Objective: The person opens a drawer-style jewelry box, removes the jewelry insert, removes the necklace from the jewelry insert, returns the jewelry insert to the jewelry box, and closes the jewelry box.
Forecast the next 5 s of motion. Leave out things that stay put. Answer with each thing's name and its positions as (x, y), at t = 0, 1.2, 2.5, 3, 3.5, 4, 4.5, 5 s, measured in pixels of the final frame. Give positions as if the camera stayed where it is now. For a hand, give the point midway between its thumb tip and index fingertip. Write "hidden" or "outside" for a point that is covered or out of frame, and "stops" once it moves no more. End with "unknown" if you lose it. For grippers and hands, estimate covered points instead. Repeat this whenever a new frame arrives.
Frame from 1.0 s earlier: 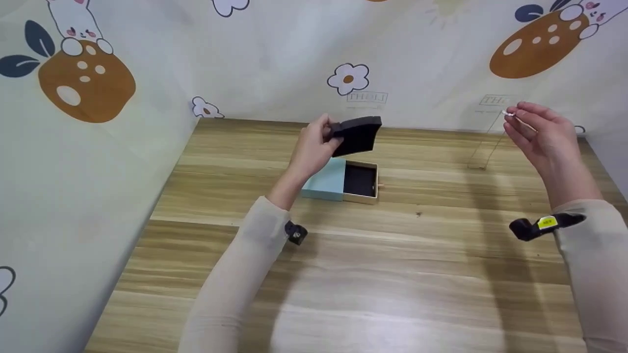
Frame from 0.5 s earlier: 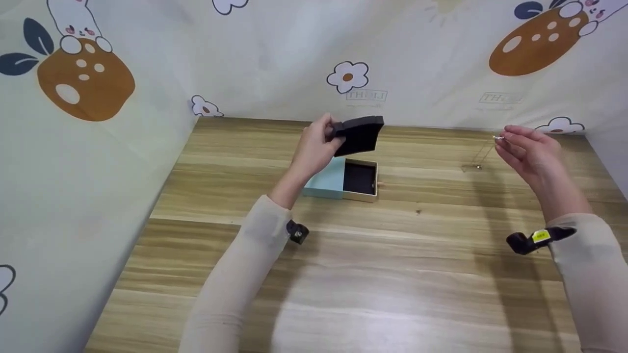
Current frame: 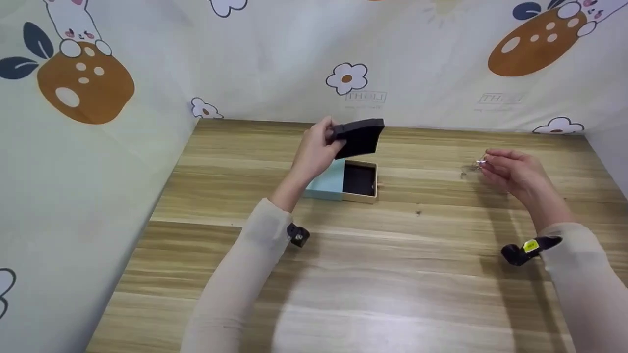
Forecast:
black foam jewelry insert: (358, 138) (356, 139) (360, 137) (362, 139) (366, 144) (369, 151) (373, 156) (373, 163)
left hand: (339, 141) (337, 142) (343, 136) (345, 137) (338, 141) (331, 149) (329, 163) (326, 176)
right hand: (483, 159) (477, 182) (394, 147) (374, 139) (378, 144) (384, 150) (386, 157) (385, 164)

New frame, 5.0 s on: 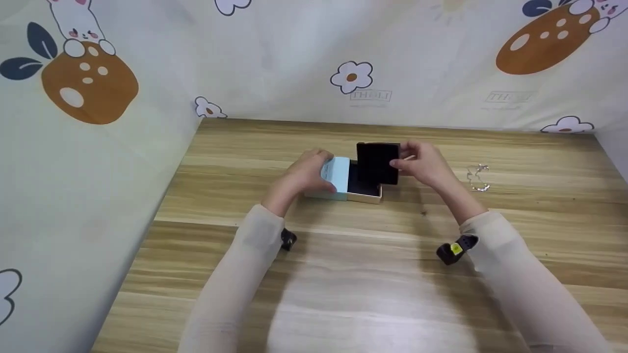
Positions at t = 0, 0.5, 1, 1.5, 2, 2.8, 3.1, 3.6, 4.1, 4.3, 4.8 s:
black foam jewelry insert: (378, 163) (373, 169) (368, 173) (367, 174) stops
right hand: (391, 163) (383, 163) (378, 167) (376, 171) (371, 173) (347, 180) (346, 185) (346, 184) (350, 184) (353, 182) (370, 177)

